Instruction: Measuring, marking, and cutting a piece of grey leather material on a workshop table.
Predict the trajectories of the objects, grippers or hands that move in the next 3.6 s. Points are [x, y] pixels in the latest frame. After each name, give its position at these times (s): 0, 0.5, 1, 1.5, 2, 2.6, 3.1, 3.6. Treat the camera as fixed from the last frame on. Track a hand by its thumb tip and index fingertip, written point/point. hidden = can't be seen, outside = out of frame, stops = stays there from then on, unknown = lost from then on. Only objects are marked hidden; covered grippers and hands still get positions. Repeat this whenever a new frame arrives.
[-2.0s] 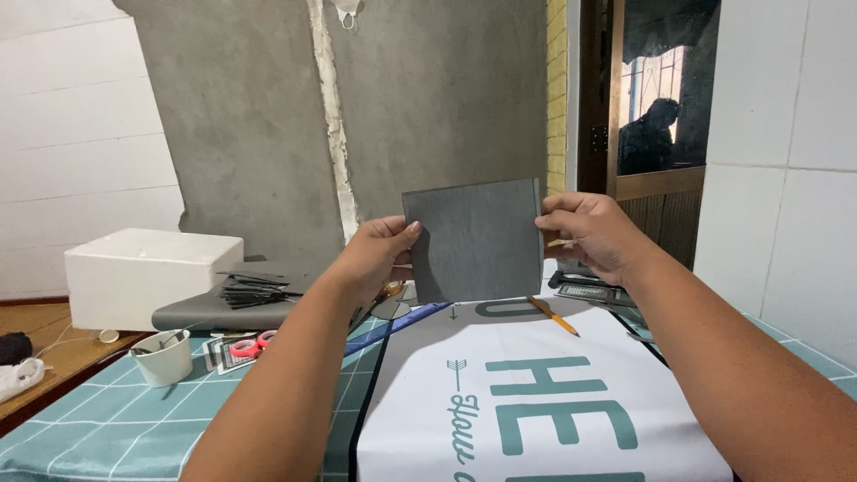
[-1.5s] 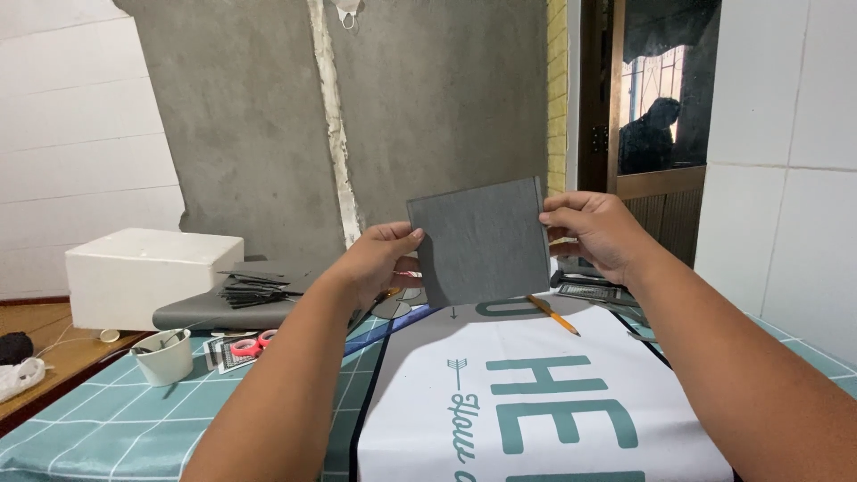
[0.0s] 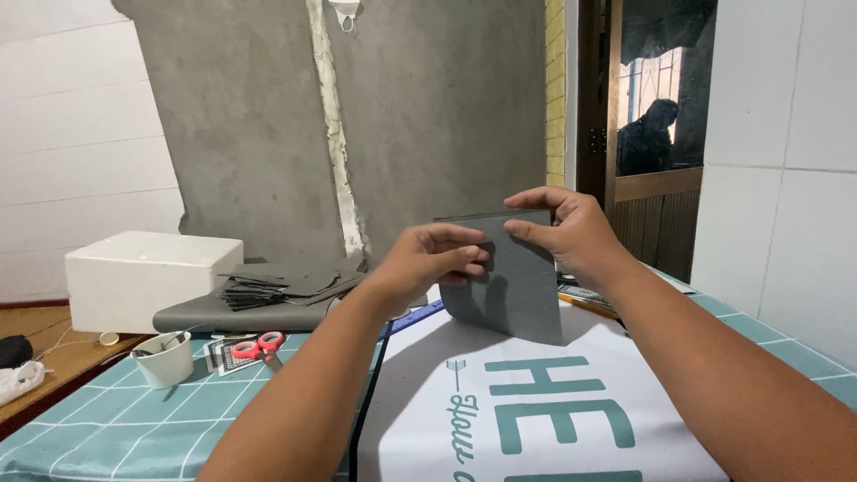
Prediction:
grey leather piece: [501, 276] [466, 248] [334, 221] [320, 202] [357, 249] [407, 350] [420, 350] [448, 324]
gold-handled scissors: [386, 295] [386, 295] [386, 295] [386, 295] hidden hidden hidden [460, 226]
left hand: [479, 254]/[484, 239] [438, 222]/[439, 218] [312, 212]/[308, 209] [293, 212]/[300, 200] [320, 228]/[302, 222] [394, 309]/[390, 311] [404, 308]/[398, 305] [458, 267]/[453, 258]
right hand: [505, 229]/[513, 205] [537, 186]/[540, 183] [629, 284]/[633, 290] [591, 275]/[605, 279] [512, 306]/[506, 297] [514, 313]/[511, 309] [513, 314]/[513, 312] [506, 274]/[497, 227]

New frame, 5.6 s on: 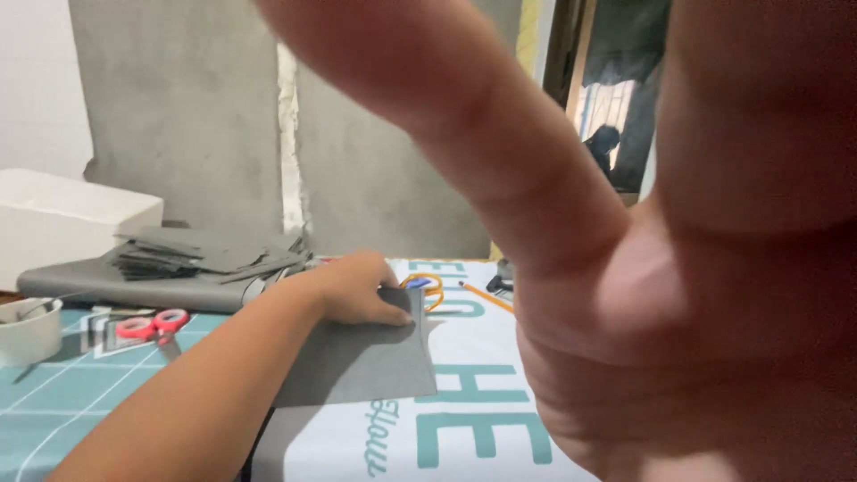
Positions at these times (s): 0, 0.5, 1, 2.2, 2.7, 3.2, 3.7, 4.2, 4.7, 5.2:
grey leather piece: [364, 351] [363, 354] [359, 354] [377, 342] [380, 302] [366, 311] [353, 293] [350, 298] stops
gold-handled scissors: [416, 289] [419, 294] [412, 294] [428, 260] [481, 299] [497, 322] [514, 289] [508, 301] stops
left hand: [406, 315]/[396, 299] [404, 318]/[396, 302] [403, 320]/[373, 306] [415, 297]/[409, 294] [376, 258]/[378, 249] [370, 277]/[372, 257] [349, 241]/[342, 234] [351, 247]/[341, 241] stops

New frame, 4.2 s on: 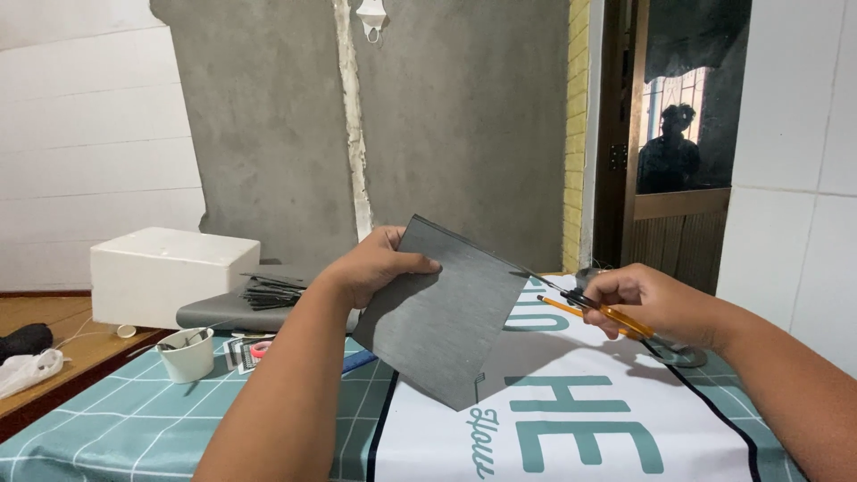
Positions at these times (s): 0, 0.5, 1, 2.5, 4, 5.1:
left hand: [438, 266]/[429, 262] [438, 269]/[434, 263] [438, 270]/[429, 265] [446, 275]/[446, 263] stops

